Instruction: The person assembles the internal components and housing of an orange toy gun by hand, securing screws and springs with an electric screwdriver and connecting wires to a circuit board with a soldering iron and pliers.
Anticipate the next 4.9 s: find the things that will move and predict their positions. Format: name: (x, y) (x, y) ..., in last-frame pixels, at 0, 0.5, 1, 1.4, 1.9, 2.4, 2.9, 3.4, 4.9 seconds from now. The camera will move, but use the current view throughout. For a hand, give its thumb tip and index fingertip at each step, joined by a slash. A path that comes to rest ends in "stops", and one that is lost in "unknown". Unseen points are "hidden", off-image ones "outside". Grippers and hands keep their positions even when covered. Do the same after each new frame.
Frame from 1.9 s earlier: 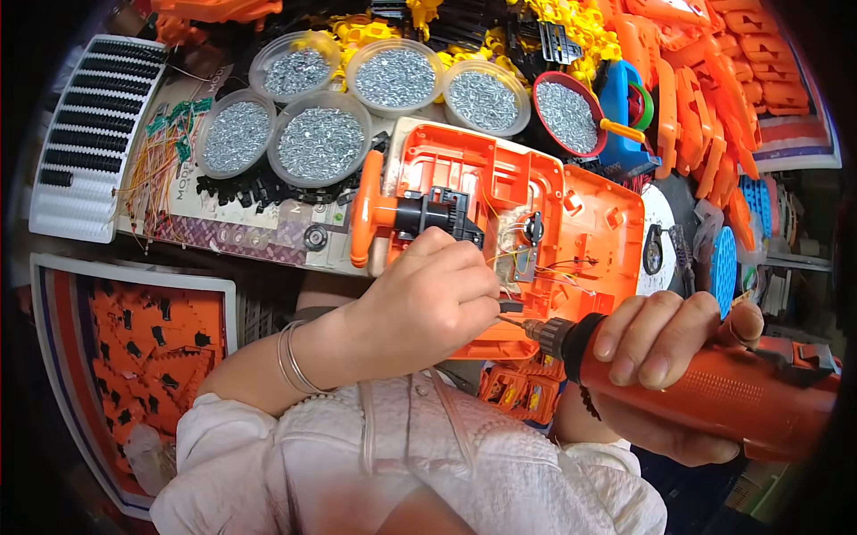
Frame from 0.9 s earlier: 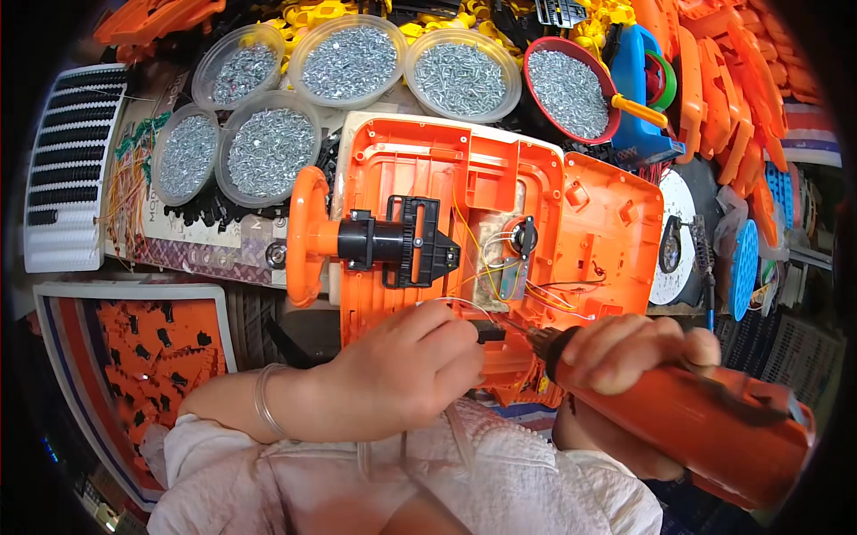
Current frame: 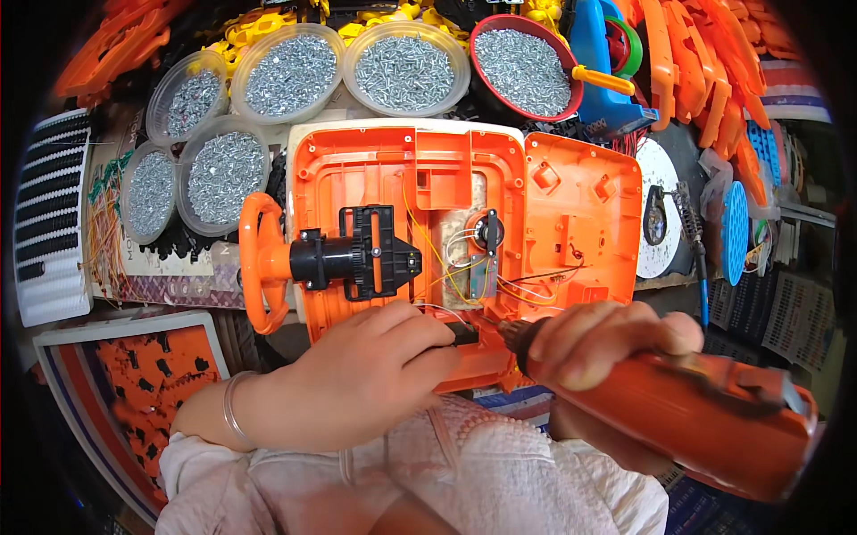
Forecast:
orange electric screwdriver: (669, 405) (634, 410) (701, 355) (719, 370) (713, 331) (714, 453) (692, 521) (692, 437) (688, 444)
left hand: (426, 394)/(449, 366) (424, 387)/(446, 363) (295, 242)/(288, 227) (242, 166)/(230, 162) (215, 158)/(214, 162) (371, 330)/(357, 329) (440, 365)/(442, 353) (427, 381)/(449, 350) (439, 383)/(454, 351)
right hand: (636, 487)/(683, 323) (587, 486)/(622, 321) (728, 448)/(695, 189) (733, 466)/(715, 178) (694, 410)/(680, 174) (723, 517)/(780, 265) unknown

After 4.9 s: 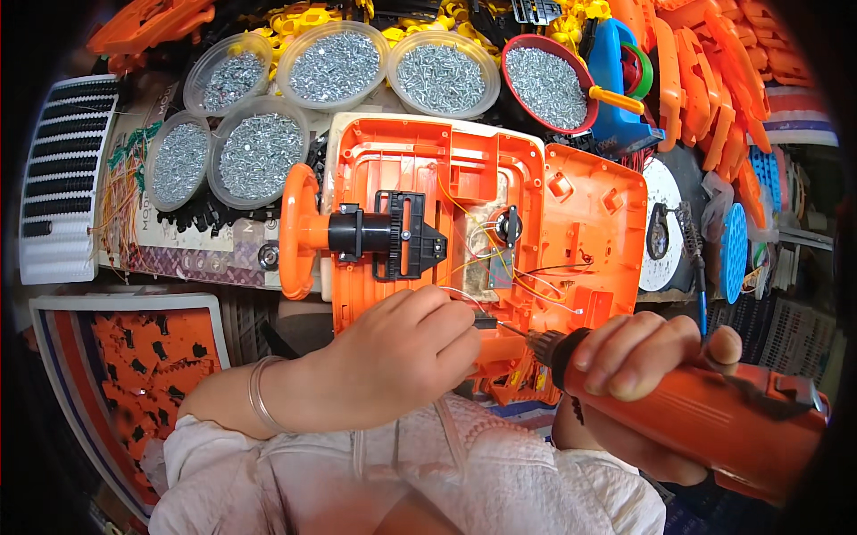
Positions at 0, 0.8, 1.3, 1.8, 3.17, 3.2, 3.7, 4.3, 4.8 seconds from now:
orange electric screwdriver: (696, 411) (704, 343) (728, 267) (725, 375) (599, 166) (596, 173) (696, 159) (725, 178) (720, 358)
left hand: (449, 373)/(467, 339) (455, 184)/(452, 171) (426, 89)/(428, 77) (476, 322)/(469, 306) (456, 350)/(499, 316) (457, 350)/(500, 316) (417, 92)/(420, 82) (437, 91)/(436, 76) (406, 321)/(381, 312)
right hand: (684, 511)/(732, 353) (691, 426)/(683, 212) (741, 360)/(688, 143) (744, 488)/(775, 251) (600, 420)/(636, 293) (594, 420)/(631, 295) (765, 341)/(666, 118) (779, 279)/(663, 76) unknown

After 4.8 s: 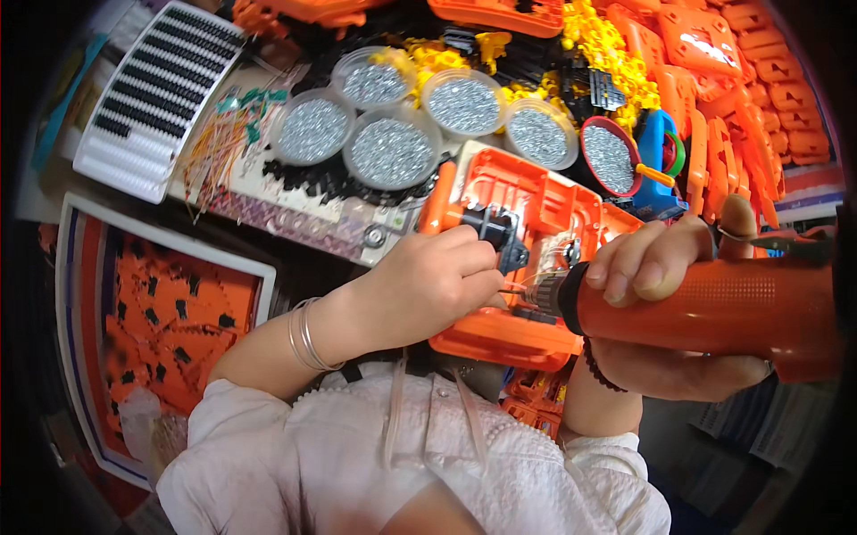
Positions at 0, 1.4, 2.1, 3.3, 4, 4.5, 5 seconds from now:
orange electric screwdriver: (716, 310) (738, 193) hidden (562, 106) stops
thin wires with white connector: hidden hidden (590, 302) (558, 326) (561, 323) (561, 282) (595, 312)
left hand: (490, 305)/(477, 291) (468, 303)/(462, 294) (574, 302)/(570, 308) (545, 326)/(548, 319) (546, 328)/(551, 320) (538, 276)/(554, 252) (530, 295)/(535, 285)
right hand: (767, 408)/(731, 167) (793, 224)/(694, 94) (607, 311)/(610, 303) (559, 333)/(569, 326) (554, 325)/(564, 323) (571, 284)/(573, 279) (684, 204)/(678, 201)

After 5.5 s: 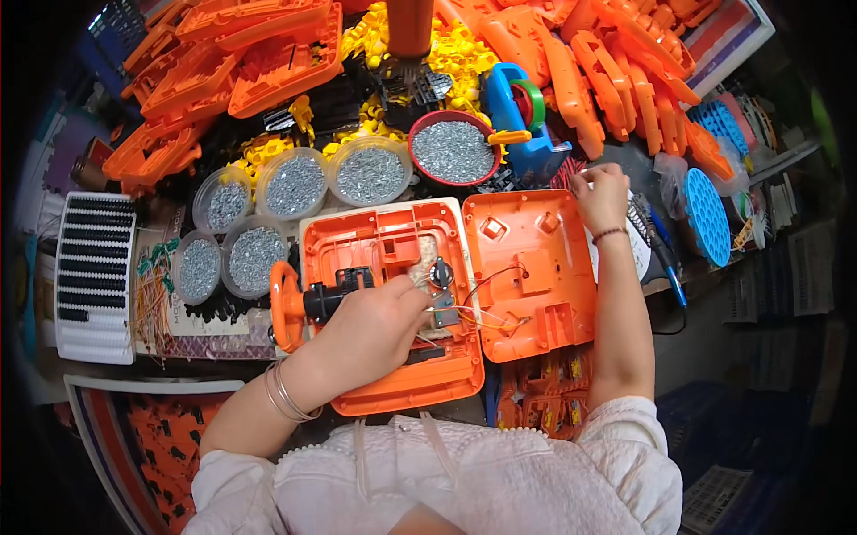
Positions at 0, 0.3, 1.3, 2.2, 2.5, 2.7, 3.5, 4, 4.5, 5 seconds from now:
orange housing cover: (530, 274) (530, 274) (530, 274) (530, 274) (535, 271) (490, 238) (435, 208) (443, 231) (410, 205) (410, 205)
thin wires with white connector: (490, 318) (436, 300) (442, 300) (451, 315) (488, 338) (488, 338) (488, 338) (473, 305) (501, 298) (433, 320)
left hand: (425, 320)/(424, 311) (435, 307)/(438, 308) (431, 324)/(437, 305) (435, 316)/(434, 306) (467, 311)/(468, 272) (549, 302)/(590, 270) (397, 315)/(390, 264) (420, 324)/(408, 280) (228, 292)/(226, 287) (272, 308)/(267, 299)
right hand: (571, 173)/(576, 174) (446, 297)/(442, 271) (441, 295)/(449, 295) (484, 311)/(483, 298) (595, 311)/(610, 292) (556, 345)/(581, 336) (526, 212)/(521, 203) (483, 289)/(489, 288) (547, 330)/(538, 319) (480, 314)/(463, 303)

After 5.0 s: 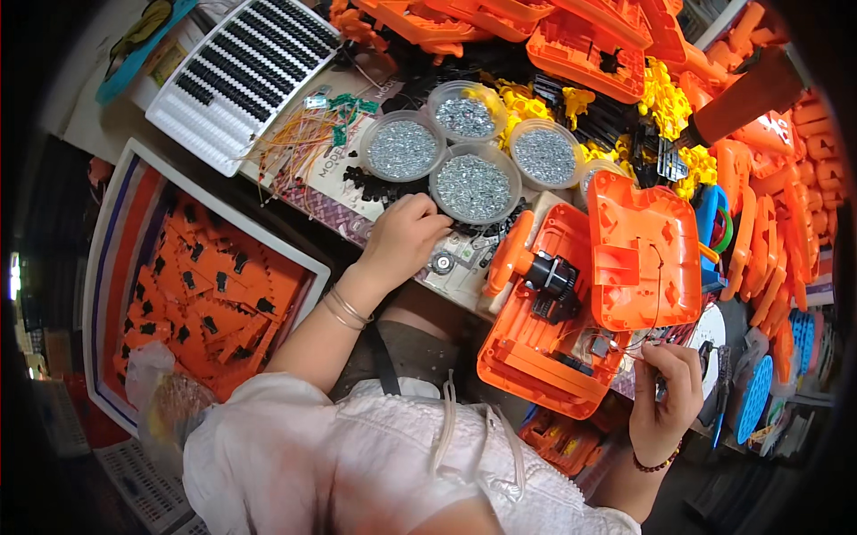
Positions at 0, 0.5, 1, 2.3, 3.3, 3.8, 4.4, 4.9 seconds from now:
orange electric screwdriver: (743, 100) (743, 100) (743, 100) (743, 100) (743, 100) (743, 100) (743, 100) (774, 233)
thin wires with white connector: (635, 348) (651, 343) (654, 359) (595, 329) (654, 332) (637, 303) (645, 322) (645, 322)
small black plastic clip: hidden (618, 350) (638, 364) (582, 339) (648, 310) (626, 289) (643, 286) (643, 286)
left hand: (441, 235)/(444, 225) (596, 349)/(601, 335) (634, 365)/(638, 346) (520, 311)/(545, 290) (585, 313)/(621, 302) (570, 266)/(585, 261) (400, 144)/(397, 139) (563, 271)/(586, 262)
right hand: (641, 362)/(648, 348) (651, 353)/(658, 337) (646, 380)/(649, 369) (590, 346)/(596, 341) (645, 320)/(650, 314) (631, 289)/(637, 285) (678, 226)/(694, 208) (797, 252)/(750, 156)

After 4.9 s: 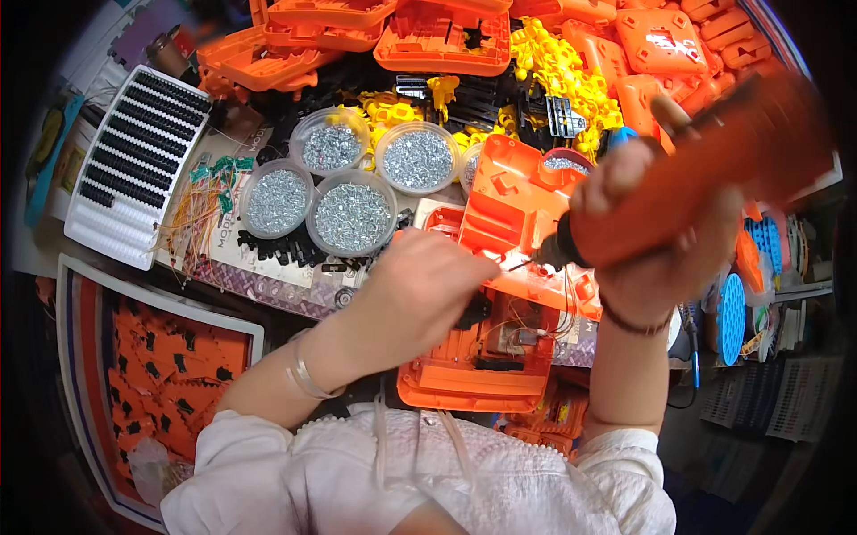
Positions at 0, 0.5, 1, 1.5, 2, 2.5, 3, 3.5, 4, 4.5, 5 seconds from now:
orange electric screwdriver: (696, 181) (725, 290) (745, 279) (741, 271) (740, 267) (706, 251) (732, 303) (720, 291) (698, 237) (652, 123) (501, 57)
orange housing cover: (525, 214) (525, 214) (567, 235) (561, 236) (550, 228) (540, 218) (556, 225) (546, 221) (540, 223) (573, 272) (648, 297)
thin wires with white connector: (562, 301) (562, 301) (562, 301) (562, 301) (566, 298) (562, 299) (566, 307) (566, 307) (566, 307) (566, 307) (593, 301)
small black plastic clip: (556, 268) (556, 268) (556, 268) (556, 268) (552, 268) (548, 269) (544, 269) (546, 270) (538, 272) (584, 285) (615, 294)
left hand: (458, 278)/(479, 263) (509, 306)/(529, 290) (530, 256)/(536, 254) (494, 269)/(502, 270) (529, 272)/(525, 268) (530, 272)/(531, 269) (513, 263)/(521, 256) (524, 284)/(519, 274) (509, 297)/(505, 288) (612, 244)/(611, 167) (561, 317)/(560, 264)
right hand: (737, 194)/(646, 88) (770, 358)/(705, 177) (775, 338)/(739, 200) (763, 320)/(722, 199) (760, 317)/(719, 196) (715, 289)/(671, 187) (757, 325)/(709, 186) (748, 371)/(716, 185) (702, 290)/(661, 173) (628, 244)/(692, 196) (580, 375)/(607, 339)

